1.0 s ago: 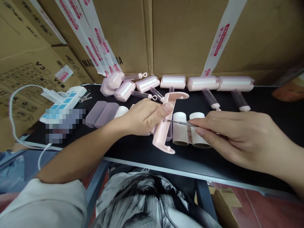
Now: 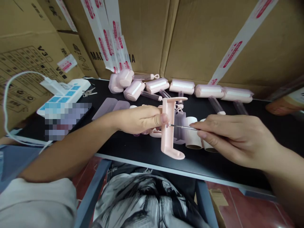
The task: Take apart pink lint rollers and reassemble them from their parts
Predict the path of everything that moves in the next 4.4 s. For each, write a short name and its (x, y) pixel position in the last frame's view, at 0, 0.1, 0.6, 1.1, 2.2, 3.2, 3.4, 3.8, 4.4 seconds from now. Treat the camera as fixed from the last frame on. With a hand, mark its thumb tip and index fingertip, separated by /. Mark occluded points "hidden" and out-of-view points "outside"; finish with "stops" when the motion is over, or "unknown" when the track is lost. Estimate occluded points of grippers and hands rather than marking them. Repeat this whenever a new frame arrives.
pink roller frame: (168, 128) (168, 130) (168, 132) (169, 131) (175, 126) (176, 130) (167, 126) (164, 116) (172, 125)
small screwdriver: (195, 129) (194, 130) (192, 133) (192, 131) (199, 130) (200, 132) (224, 129) (201, 129) (196, 129)
left hand: (176, 120)/(155, 136) (176, 123)/(155, 137) (178, 127)/(155, 134) (179, 122)/(156, 137) (184, 120)/(163, 131) (173, 142)/(168, 133) (167, 140)/(164, 128) (163, 125)/(161, 114) (174, 116)/(164, 124)
right hand: (201, 134)/(187, 132) (202, 136)/(187, 134) (202, 137)/(190, 135) (198, 136)/(186, 133) (207, 134)/(194, 132) (216, 137)/(202, 132) (230, 137)/(217, 133) (206, 132)/(195, 132) (206, 133)/(195, 136)

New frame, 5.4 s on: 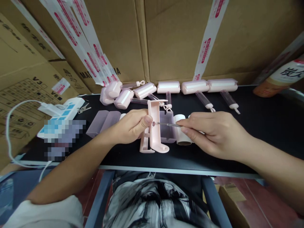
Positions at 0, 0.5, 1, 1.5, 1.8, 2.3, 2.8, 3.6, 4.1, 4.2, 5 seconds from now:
left hand: (154, 119)/(149, 129) (155, 121)/(150, 128) (157, 116)/(148, 129) (157, 112)/(149, 126) (159, 113)/(148, 126) (159, 113)/(147, 126) (155, 110)/(148, 126) (158, 111)/(146, 126) (159, 113)/(148, 126) (158, 113)/(148, 126) (156, 113)/(146, 126)

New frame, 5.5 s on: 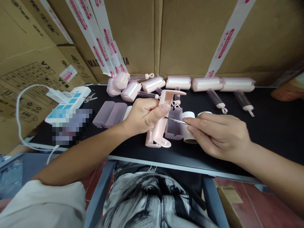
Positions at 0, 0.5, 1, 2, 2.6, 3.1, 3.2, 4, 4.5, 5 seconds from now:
pink roller frame: (163, 118) (165, 112) (166, 118) (170, 113) (183, 113) (202, 103) (210, 97) (195, 106) (181, 113) (167, 102)
small screwdriver: (184, 123) (187, 119) (187, 121) (190, 116) (206, 121) (214, 105) (221, 97) (204, 106) (186, 110) (173, 96)
translucent purple roller handle: hidden hidden hidden hidden hidden (166, 110) (163, 106) (137, 123) (140, 124) (138, 130)
left hand: (173, 106)/(153, 120) (172, 99)/(153, 117) (177, 105)/(152, 120) (171, 107)/(164, 118) (189, 128)/(181, 121) (178, 119)/(172, 108) (169, 112)/(169, 102) (142, 110)/(139, 106) (139, 107)/(139, 106) (157, 124)/(157, 76)
right hand: (191, 127)/(185, 123) (195, 124)/(185, 121) (196, 126)/(187, 122) (197, 123)/(187, 118) (180, 135)/(203, 125) (192, 115)/(212, 110) (201, 108)/(217, 104) (187, 115)/(201, 119) (174, 120)/(187, 123) (160, 105)/(170, 107)

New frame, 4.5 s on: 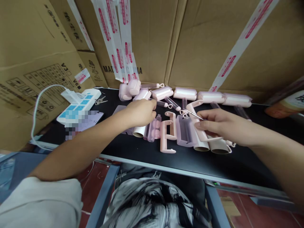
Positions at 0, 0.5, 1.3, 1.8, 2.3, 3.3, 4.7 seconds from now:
pink roller frame: (197, 122) (188, 110) (173, 128) (168, 129) (168, 125) stops
small screwdriver: (201, 119) (192, 107) (231, 115) (227, 121) (232, 117) (238, 115) (241, 131)
translucent purple cover: (185, 131) (185, 131) (185, 131) (185, 131) (185, 131) (192, 130) (186, 131)
left hand: (153, 113)/(152, 111) (177, 130)/(177, 87) (177, 147)/(185, 110) (172, 153)/(174, 125) (160, 139)/(169, 116) (193, 141)/(204, 112) (125, 129)/(132, 104)
right hand: (191, 127)/(201, 131) (181, 113)/(187, 115) (218, 109)/(224, 110) (220, 122)/(222, 121) (225, 120)/(228, 118) (227, 117)/(229, 116) (233, 130)/(236, 128)

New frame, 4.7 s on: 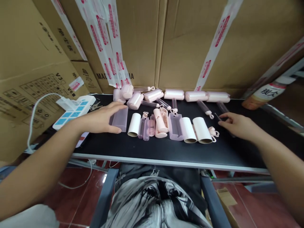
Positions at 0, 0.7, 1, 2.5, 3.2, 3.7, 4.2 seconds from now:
pink lint roller: (127, 91) (127, 91) hidden (124, 93) (119, 68) (125, 85) (135, 98)
pink lint roller: (135, 101) (135, 101) (136, 101) (108, 81) (102, 71) (107, 78) (93, 74)
left hand: (121, 130)/(127, 107) (138, 139)/(130, 116) (138, 105)/(139, 101) (117, 65)/(118, 64) (103, 47)/(102, 45) (112, 55)/(111, 51) (102, 52)/(103, 46)
right hand: (217, 123)/(219, 121) (183, 143)/(184, 123) (181, 108)/(179, 107) (136, 95)/(140, 95) (130, 88)/(132, 79) (124, 82)/(125, 87) (124, 96)/(124, 92)

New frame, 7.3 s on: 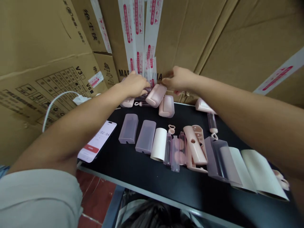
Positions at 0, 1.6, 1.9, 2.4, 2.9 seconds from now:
pink lint roller: (166, 106) (166, 106) (166, 106) (166, 106) (176, 111)
pink lint roller: hidden hidden (124, 91) (121, 88) (119, 84)
pink lint roller: (204, 106) (197, 91) (161, 80) (138, 89) (143, 96)
left hand: (146, 92)/(147, 90) (148, 92)/(151, 87) (135, 79)/(136, 76) (141, 90)/(141, 79) (146, 101)/(147, 83)

